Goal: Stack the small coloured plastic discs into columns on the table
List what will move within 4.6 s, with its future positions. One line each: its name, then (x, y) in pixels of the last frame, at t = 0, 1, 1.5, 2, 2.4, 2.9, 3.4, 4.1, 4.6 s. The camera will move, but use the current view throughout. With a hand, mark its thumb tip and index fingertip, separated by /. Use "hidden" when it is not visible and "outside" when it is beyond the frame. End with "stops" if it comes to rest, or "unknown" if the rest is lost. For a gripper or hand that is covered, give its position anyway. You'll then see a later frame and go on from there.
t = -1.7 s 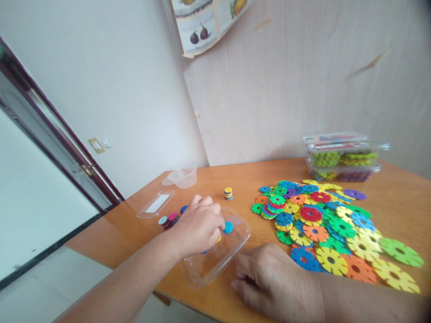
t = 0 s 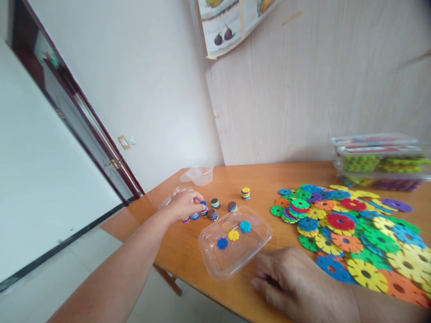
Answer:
dark blue plastic disc: (203, 204) (223, 245) stops
brown plastic disc: (232, 205) (232, 205) (232, 205) (232, 205) (232, 205) (232, 205) (232, 205) (228, 202) (219, 260)
left hand: (203, 207)/(202, 204) (221, 240)/(219, 246) (186, 204)/(187, 209) (158, 220)/(154, 221) (162, 218)/(156, 223) stops
right hand: (263, 284)/(275, 291) (264, 284)/(275, 291) (264, 284)/(276, 291) (252, 254)/(244, 260) (234, 250)/(239, 257) (233, 233)/(231, 237) (231, 207)/(236, 201) (230, 206)/(232, 203) (222, 260)/(228, 256)

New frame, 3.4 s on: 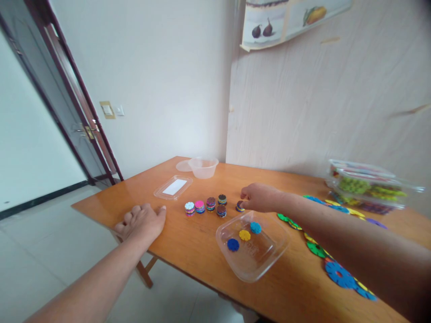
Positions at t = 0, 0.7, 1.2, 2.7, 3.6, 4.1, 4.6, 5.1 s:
brown plastic disc: (240, 204) (240, 199) (237, 257) (238, 258) hidden hidden hidden hidden
brown plastic disc: (221, 209) (221, 209) (221, 209) (232, 220) (238, 262) stops
dark blue plastic disc: hidden hidden (242, 203) (242, 203) (242, 203) (242, 203) (241, 202) (238, 220)
right hand: (242, 205)/(243, 200) (243, 204)/(242, 201) (242, 259)/(244, 254) (238, 230)/(232, 224) (248, 257)/(247, 258) (246, 207)/(241, 199) (245, 206)/(242, 201) (244, 228)/(238, 222)

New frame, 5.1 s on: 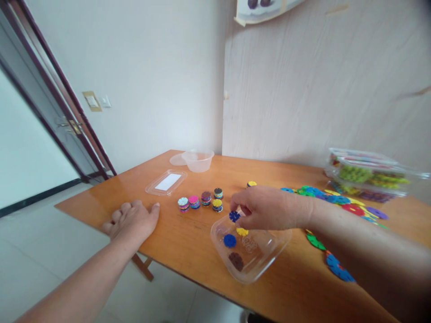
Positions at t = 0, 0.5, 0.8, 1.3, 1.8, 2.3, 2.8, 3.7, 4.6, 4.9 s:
dark blue plastic disc: (234, 216) (236, 239) (230, 238) (226, 237) stops
light blue plastic disc: hidden (238, 197) (238, 197) (238, 197) (238, 197) (236, 197) (240, 189) (247, 206) (257, 227) (257, 227)
clear rectangular plastic container: (249, 243) (249, 243) (249, 243) (249, 243) (249, 243) (249, 243) (249, 243) (249, 243) (246, 235) (244, 236)
right hand: (241, 224)/(235, 217) (242, 250)/(236, 243) (238, 250)/(236, 240) (239, 246)/(243, 249) (243, 198)/(241, 193) (240, 201)/(237, 194) (241, 198)/(240, 191) (253, 211)/(245, 206) (253, 197)/(248, 197) (246, 198)/(244, 198)

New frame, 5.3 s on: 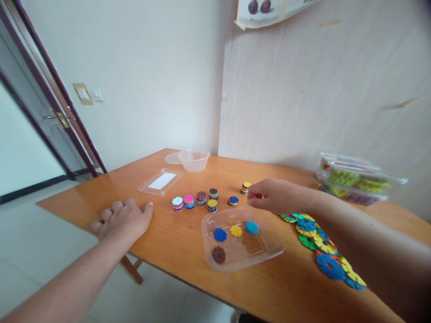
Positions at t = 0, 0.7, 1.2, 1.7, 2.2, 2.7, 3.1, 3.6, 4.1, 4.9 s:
dark blue plastic disc: (233, 199) (233, 199) (232, 208) (231, 224) (219, 234) (219, 235) (213, 236) stops
brown plastic disc: hidden hidden hidden (232, 199) (232, 199) (232, 199) (232, 199) (232, 199) (232, 200) (219, 249)
right hand: (252, 201)/(253, 204) (239, 201)/(234, 197) (240, 213)/(235, 211) (240, 229)/(234, 229) (229, 233)/(227, 234) (237, 240)/(240, 245) (236, 241)/(236, 247) (240, 196)/(233, 196) (238, 202)/(233, 197) (230, 258)/(223, 257)

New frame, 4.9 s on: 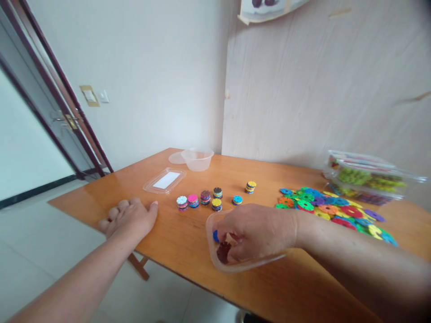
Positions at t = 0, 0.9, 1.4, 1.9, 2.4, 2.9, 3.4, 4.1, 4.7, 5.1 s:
yellow plastic disc: (216, 203) (215, 202) (219, 197) (244, 225) stops
right hand: (235, 257)/(228, 257) (221, 204)/(216, 197) (226, 202)/(218, 195) (253, 230)/(246, 224) (251, 221)/(254, 225) (253, 229)/(253, 230) (250, 225)/(252, 228) (249, 226)/(243, 232) (252, 223)/(241, 229) (253, 194)/(245, 192)

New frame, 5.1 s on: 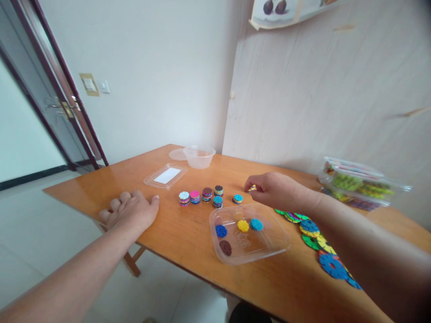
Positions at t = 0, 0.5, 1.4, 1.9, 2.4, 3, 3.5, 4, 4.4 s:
light blue plastic disc: (238, 197) (236, 197) (256, 218) (256, 224) (253, 223) (255, 223) (255, 223) (255, 223) hidden
light blue plastic disc: (218, 199) (218, 199) (218, 199) (218, 199) (218, 199) (218, 199) (218, 197) (252, 214) (255, 221)
right hand: (254, 193)/(247, 191) (239, 201)/(237, 194) (262, 222)/(252, 218) (266, 221)/(258, 225) (266, 224)/(262, 230) (225, 200)/(220, 196) (221, 202)/(216, 196) (258, 217)/(251, 215) (266, 218)/(262, 219)

